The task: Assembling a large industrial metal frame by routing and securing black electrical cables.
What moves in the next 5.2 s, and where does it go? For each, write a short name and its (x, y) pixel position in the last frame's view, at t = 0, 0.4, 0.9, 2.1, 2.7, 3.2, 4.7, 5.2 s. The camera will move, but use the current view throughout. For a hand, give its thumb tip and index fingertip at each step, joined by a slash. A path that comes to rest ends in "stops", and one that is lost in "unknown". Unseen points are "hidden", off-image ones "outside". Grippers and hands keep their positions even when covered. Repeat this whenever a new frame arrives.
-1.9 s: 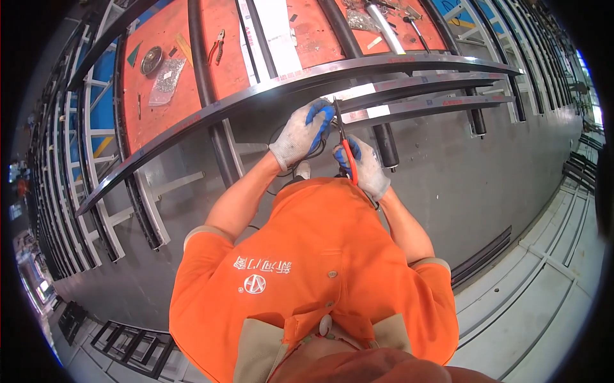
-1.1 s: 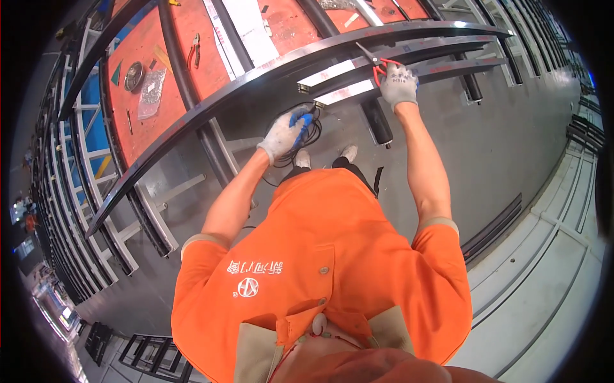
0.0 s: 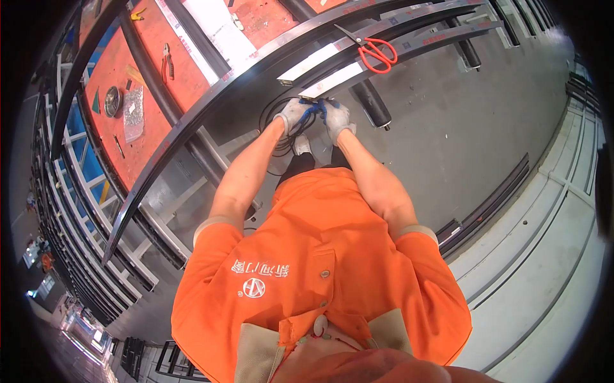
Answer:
red-handled scissors: (368, 50) (368, 50) (368, 50) (368, 50) (368, 50) (368, 50) (368, 50) (359, 61)
coiled black rubber cable: (281, 123) (294, 115) (294, 128) (311, 117) (308, 117) (312, 116) (310, 119) (281, 116)
left hand: (317, 106)/(314, 111) (299, 118)/(296, 125) (294, 115)/(297, 115) (256, 151)/(254, 147) (257, 151)/(256, 149) (251, 151)/(248, 146) (294, 119)/(294, 125) (311, 113)/(312, 115)
right hand: (324, 101)/(322, 104) (324, 101)/(322, 104) (319, 103)/(318, 108) (429, 54)/(428, 60) (362, 83)/(355, 87) (372, 74)/(370, 81) (412, 49)/(415, 42) (378, 63)/(376, 52)

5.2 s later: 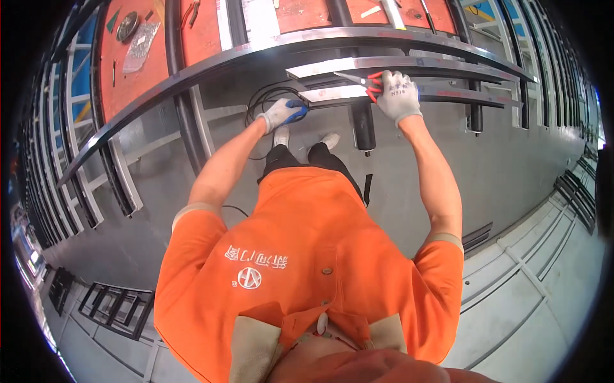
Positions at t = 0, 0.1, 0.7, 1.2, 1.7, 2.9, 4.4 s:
red-handled scissors: (367, 84) (362, 95) (347, 142) (339, 128) (337, 127) (240, 115) (444, 180)
coiled black rubber cable: (272, 105) (269, 107) (269, 104) (268, 106) (269, 106) (247, 119) (363, 157)
short mitred metal profile: (413, 94) (413, 94) (413, 94) (413, 94) (413, 94) (413, 94) (441, 89)
left hand: (301, 113)/(302, 115) (305, 112)/(306, 114) (309, 114)/(310, 115) (308, 114)/(306, 115) (309, 113)/(307, 116) (96, 238)/(99, 240) (418, 113)/(429, 89)
right hand: (384, 92)/(387, 81) (382, 104)/(385, 93) (349, 152)/(354, 153) (335, 132)/(339, 139) (334, 135)/(342, 140) (241, 116)/(242, 102) (432, 175)/(430, 173)

